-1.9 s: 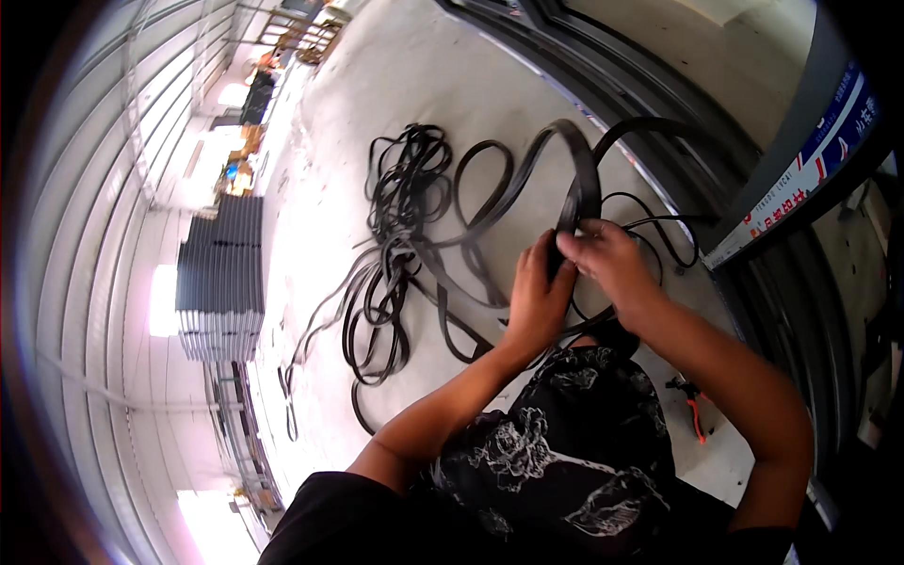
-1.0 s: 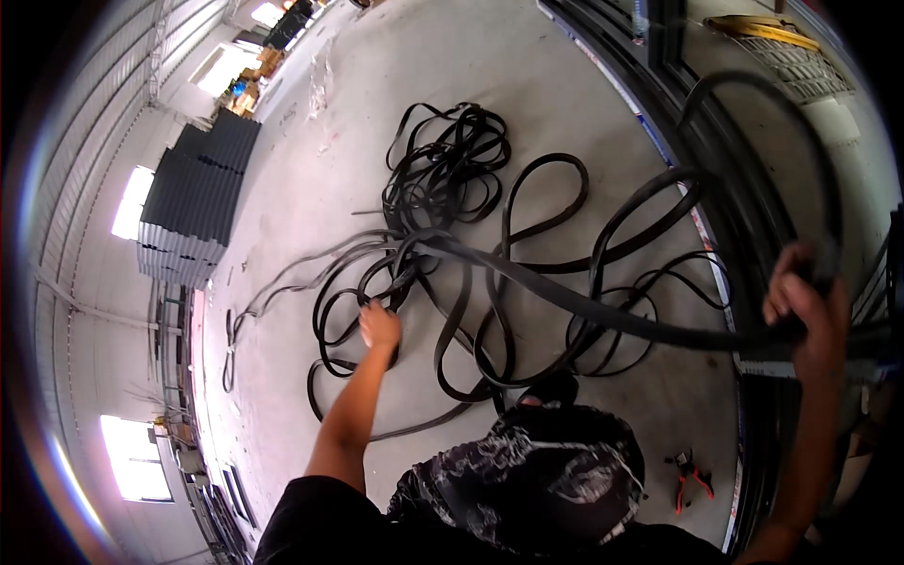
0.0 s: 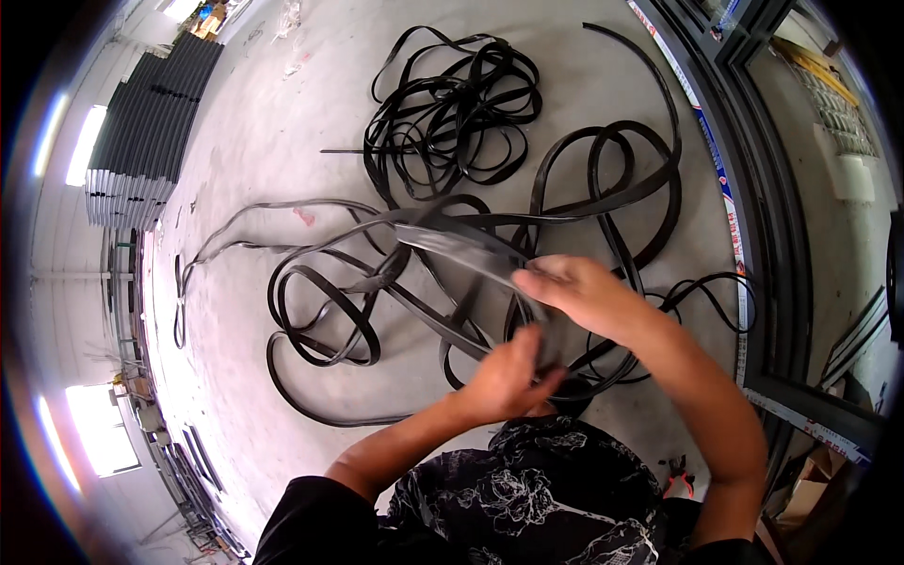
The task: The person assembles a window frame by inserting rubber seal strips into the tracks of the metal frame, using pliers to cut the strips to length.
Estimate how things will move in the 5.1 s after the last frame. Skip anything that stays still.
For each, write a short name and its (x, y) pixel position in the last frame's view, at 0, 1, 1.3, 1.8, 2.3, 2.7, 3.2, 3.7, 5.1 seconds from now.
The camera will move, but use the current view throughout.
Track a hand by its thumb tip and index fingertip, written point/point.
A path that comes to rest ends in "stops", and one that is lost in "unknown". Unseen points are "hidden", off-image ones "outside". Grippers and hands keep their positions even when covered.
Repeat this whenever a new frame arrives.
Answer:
long black rubber seal strip: (487, 257) (660, 308) (701, 336) (764, 322) (582, 328) (617, 326) (698, 393) (766, 452) hidden
left hand: (553, 378)/(537, 336) (719, 429)/(719, 388) (699, 414)/(709, 395) (625, 178)/(661, 202) (290, 106)/(340, 105) (597, 279)/(587, 267) (697, 355)/(683, 347) unknown
right hand: (519, 282)/(530, 281) (757, 332)/(729, 341) (711, 389)/(725, 354) unknown

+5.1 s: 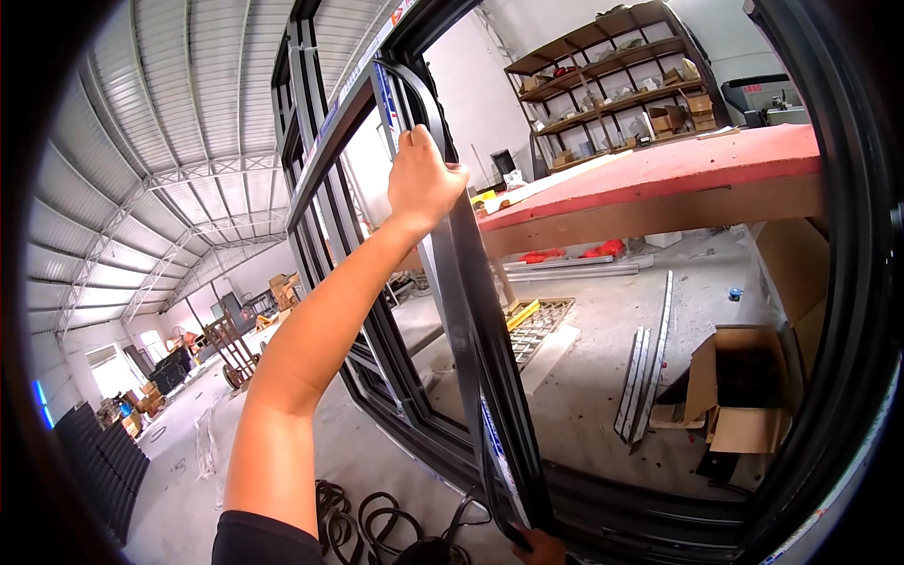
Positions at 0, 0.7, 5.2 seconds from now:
long black rubber seal strip: (463, 339) (457, 335) (507, 520)
left hand: (450, 163)/(424, 138) (420, 138)/(393, 98) unknown
right hand: (512, 550)/(517, 532) (521, 540)/(523, 520) (529, 537)/(527, 547)

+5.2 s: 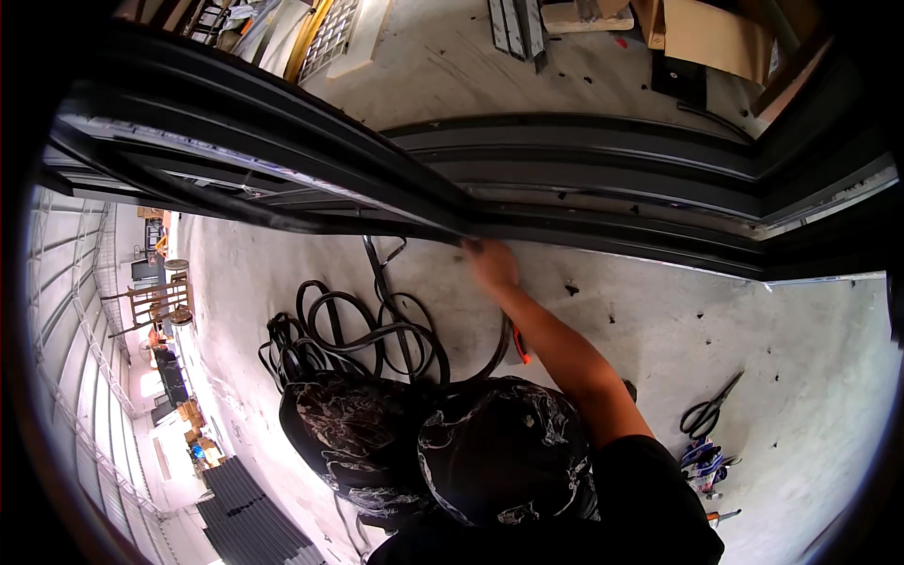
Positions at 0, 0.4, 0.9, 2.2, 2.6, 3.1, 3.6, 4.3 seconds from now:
long black rubber seal strip: (424, 233) (419, 271) (409, 339) (399, 331) (348, 318) (341, 340) stops
black scissors: (709, 407) (709, 407) (709, 407) (699, 383) (346, 363) (341, 351) (340, 344) (353, 350)
right hand: (464, 241)/(473, 253) (443, 278)/(462, 290) (425, 341)/(446, 340) (702, 393)/(720, 377) (450, 370)/(452, 338) (391, 366)/(407, 352) (385, 359)/(403, 349) (391, 366)/(411, 363)

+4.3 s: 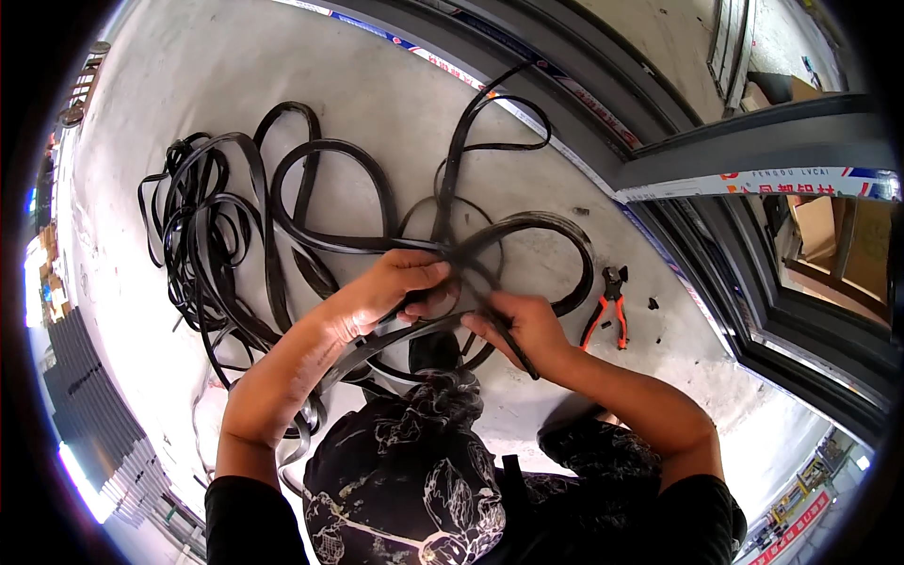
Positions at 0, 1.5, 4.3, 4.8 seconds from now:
long black rubber seal strip: (367, 246) (277, 296) hidden (421, 268)
short black rubber seal strip: hidden (512, 271) hidden (717, 298)
black scissors: (489, 309) (623, 356) stops
left hand: (450, 267)/(453, 295) (376, 445)/(476, 111) (674, 415)/(732, 271) (770, 363)/(797, 286)
right hand: (466, 324)/(487, 323) (514, 295)/(524, 263) unknown

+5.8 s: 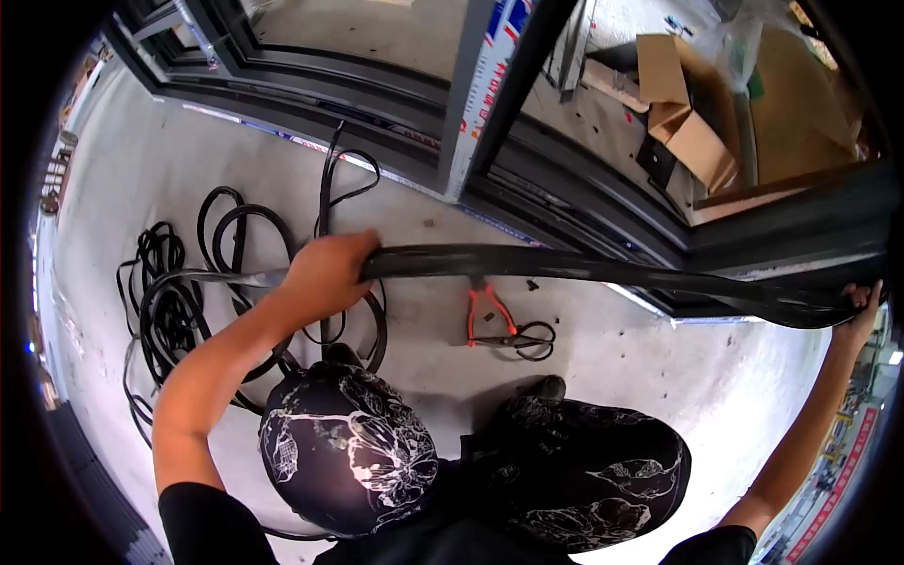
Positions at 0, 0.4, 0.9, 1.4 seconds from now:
long black rubber seal strip: (388, 263) (389, 280) (531, 268) (498, 349)
short black rubber seal strip: (593, 266) (598, 328) (739, 302) (696, 331)
left hand: (365, 283)/(370, 258) (303, 286)/(310, 265) (663, 282)/(639, 246) (596, 329)/(572, 319)
right hand: (875, 283)/(867, 299) (844, 347)/(831, 364) (788, 402)/(784, 412) (597, 321)/(606, 300)

